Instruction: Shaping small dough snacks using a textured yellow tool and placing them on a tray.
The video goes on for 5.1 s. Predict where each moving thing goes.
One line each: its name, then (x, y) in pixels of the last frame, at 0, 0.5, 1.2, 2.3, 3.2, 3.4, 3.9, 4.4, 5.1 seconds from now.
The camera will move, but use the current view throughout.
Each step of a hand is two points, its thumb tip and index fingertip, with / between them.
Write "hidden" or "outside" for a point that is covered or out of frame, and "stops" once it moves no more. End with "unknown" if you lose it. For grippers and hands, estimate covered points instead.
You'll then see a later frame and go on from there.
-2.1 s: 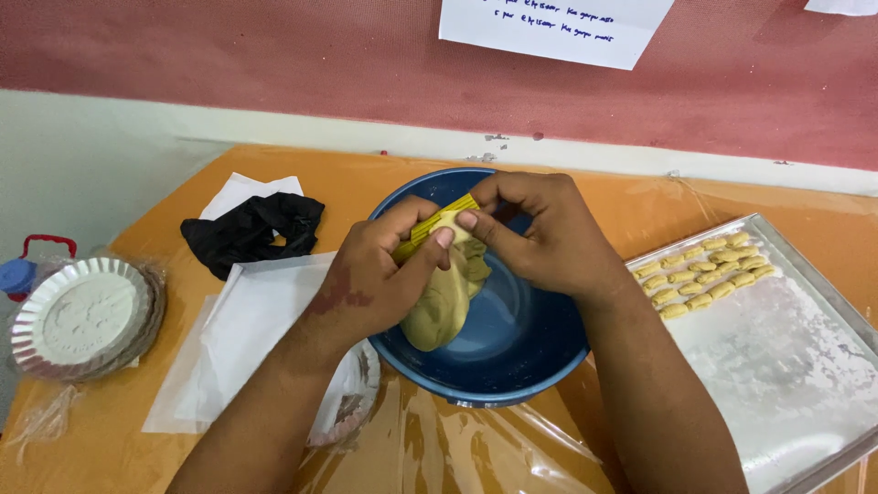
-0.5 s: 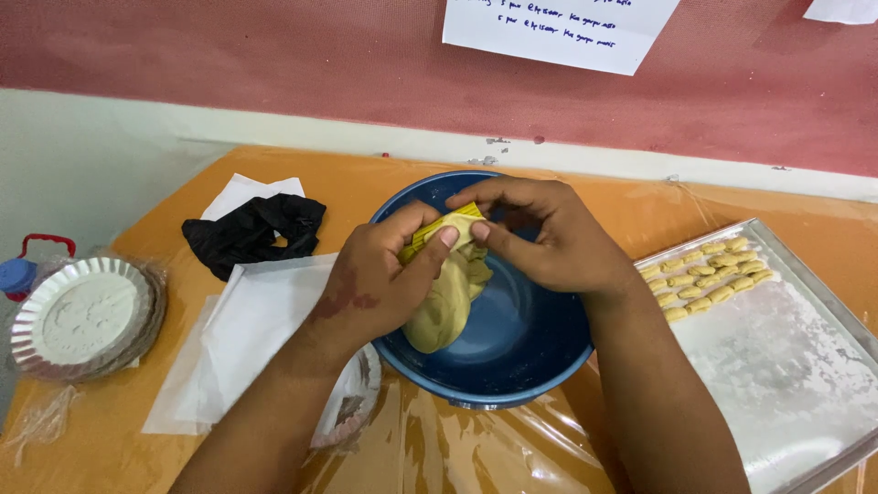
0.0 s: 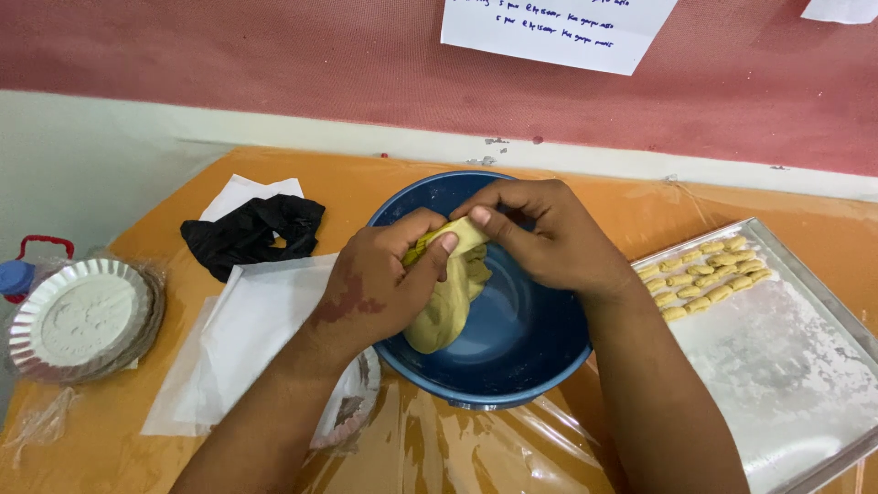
yellow ridged paddle tool: (436, 237) (437, 226) (440, 235) (441, 230) (441, 226) (440, 226) (446, 220) (441, 234) (439, 233)
small dough piece: (462, 233) (452, 221) (460, 234) (459, 227) (460, 217) (459, 216) (463, 214) (469, 225) (467, 225)
left hand: (447, 235)/(451, 259) (447, 242)/(438, 254) (446, 242)/(455, 262) (442, 240)/(451, 266) (449, 240)/(449, 256) (443, 244)/(446, 259) (428, 230)/(449, 266) (440, 233)/(441, 267) (440, 232)/(450, 256)
right hand: (473, 202)/(453, 217) (464, 227)/(452, 218) (473, 206)/(458, 212) (470, 213)/(456, 212) (462, 225)/(450, 195) (464, 222)/(449, 177) (468, 215)/(453, 180) (460, 222)/(457, 222) (466, 225)/(451, 212)

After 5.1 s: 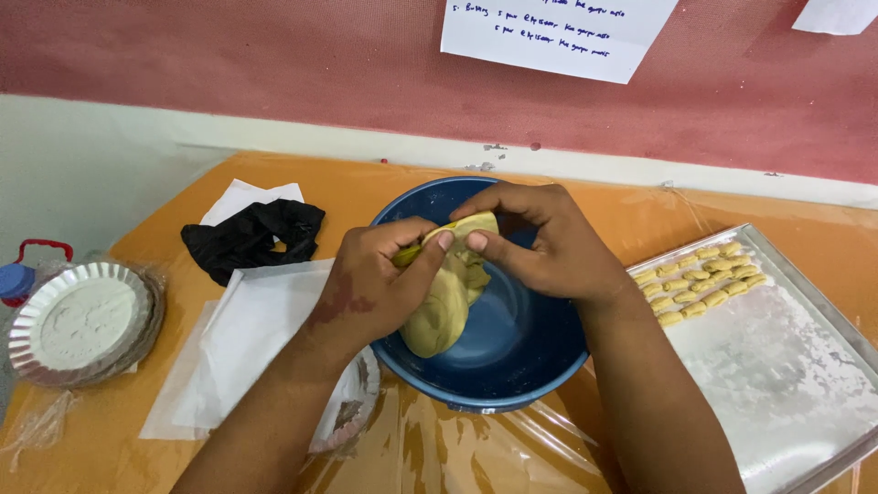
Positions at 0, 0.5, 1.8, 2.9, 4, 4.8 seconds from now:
right hand: (465, 229)/(451, 217) (476, 210)/(465, 221) (461, 241)/(452, 189) (468, 229)/(456, 203) (480, 207)/(459, 223) (468, 228)/(455, 190)

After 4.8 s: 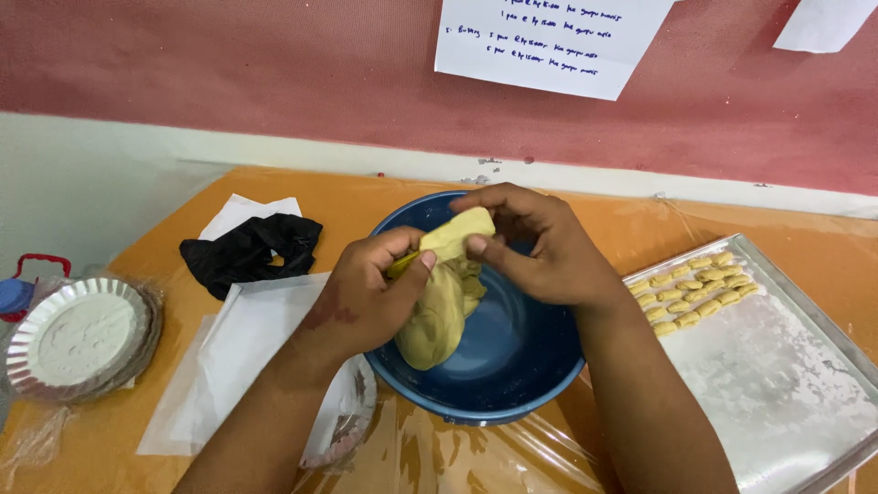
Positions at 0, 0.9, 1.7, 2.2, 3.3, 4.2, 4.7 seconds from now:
yellow ridged paddle tool: (436, 244) (446, 232) (454, 233) (452, 233) (453, 232) (464, 229) (456, 220)
small dough piece: (457, 233) (456, 225) (461, 214) (459, 212) (471, 201) (494, 184) (691, 209)
left hand: (423, 250)/(439, 270) (419, 254)/(442, 267) (444, 282)/(469, 248) (446, 284)/(471, 247) (438, 289)/(463, 254) (438, 290)/(465, 260) (444, 280)/(463, 258)
right hand: (463, 242)/(450, 205) (491, 214)/(469, 179) (445, 262)/(449, 157) (449, 261)/(461, 152) (462, 228)/(479, 187) (496, 188)/(494, 163) (738, 107)/(741, 99)

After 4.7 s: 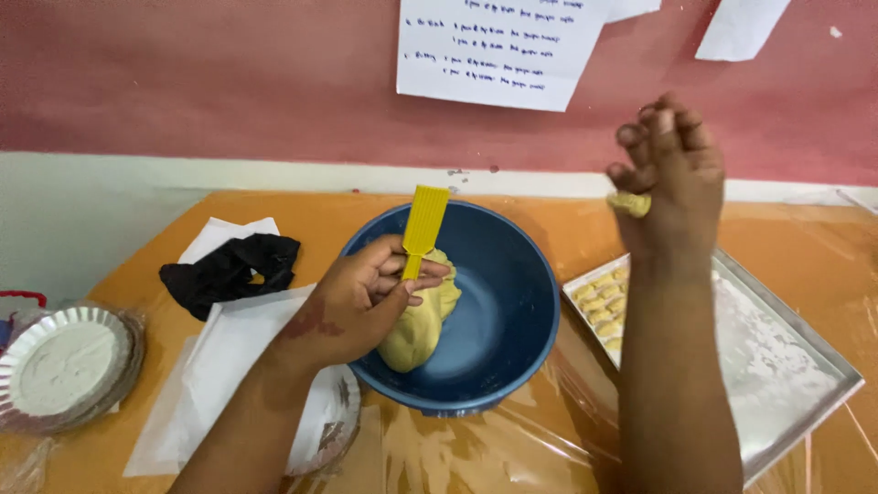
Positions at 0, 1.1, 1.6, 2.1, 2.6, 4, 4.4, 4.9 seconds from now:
yellow ridged paddle tool: (424, 226) (424, 223) (423, 223) (428, 225) (428, 226) (364, 204) (398, 227) (407, 244)
small dough piece: (630, 203) hidden (658, 295) (643, 312) (629, 328) (622, 325) stops
left hand: (416, 282)/(433, 261) (420, 278)/(433, 252) (418, 279)/(430, 255) (419, 281)/(433, 255) (420, 281)/(432, 256) (381, 252)/(375, 226) (406, 272)/(397, 230) (400, 270)/(415, 242)
right hand: (657, 113)/(660, 105) (569, 305)/(561, 308) (656, 307)/(653, 287) (646, 347)/(630, 319) (636, 338)/(627, 326) (432, 268)/(423, 271) (431, 258)/(415, 254) (416, 262)/(399, 251)

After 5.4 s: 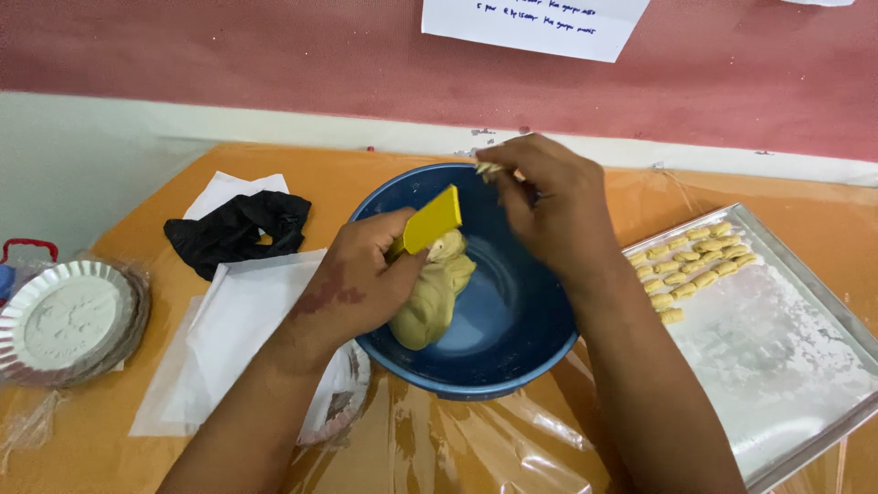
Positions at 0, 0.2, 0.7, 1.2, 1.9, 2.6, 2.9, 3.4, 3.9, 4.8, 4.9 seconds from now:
yellow ridged paddle tool: (429, 222) (422, 210) (408, 189) (415, 186) (406, 175) (425, 183) (429, 210) (412, 211) (419, 227) stops
small dough piece: (488, 169) (476, 175) (472, 185) (465, 194) (479, 177) (496, 159) (459, 219) (435, 211) (444, 220) (445, 231) (445, 231)
left hand: (419, 240)/(432, 249) (406, 241)/(430, 238) (404, 219)/(428, 200) (408, 222)/(426, 213) (402, 217)/(418, 211) (406, 222)/(416, 191) (408, 243)/(424, 210) (424, 212)/(427, 237) (433, 225)/(430, 250) stops
right hand: (498, 169)/(480, 157) (485, 175)/(450, 154) (469, 198)/(445, 159) (467, 199)/(435, 181) (478, 167)/(463, 191) (503, 157)/(477, 138) (430, 231)/(449, 205) (445, 214)/(428, 191) (450, 209)/(444, 193) (445, 223)/(440, 219) (449, 221)/(444, 224)

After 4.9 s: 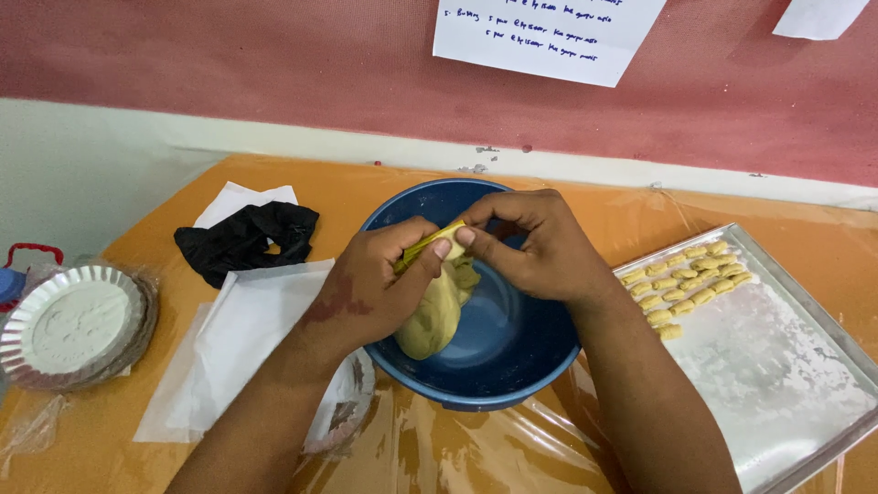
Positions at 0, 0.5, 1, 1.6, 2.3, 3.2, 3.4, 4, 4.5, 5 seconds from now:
left hand: (440, 241)/(441, 265) (437, 248)/(437, 263) (438, 247)/(434, 257) (441, 241)/(446, 263) (440, 249)/(449, 264) (453, 264)/(454, 272) (457, 265)/(456, 267) (438, 247)/(436, 263) (436, 250)/(438, 262) (427, 244)/(440, 271)
right hand: (458, 234)/(453, 237) (456, 239)/(447, 228) (459, 246)/(440, 215) (465, 231)/(452, 236) (457, 231)/(445, 228) (457, 241)/(457, 242) (448, 246)/(448, 243) (462, 229)/(454, 210) (462, 221)/(455, 201) (465, 221)/(457, 202)

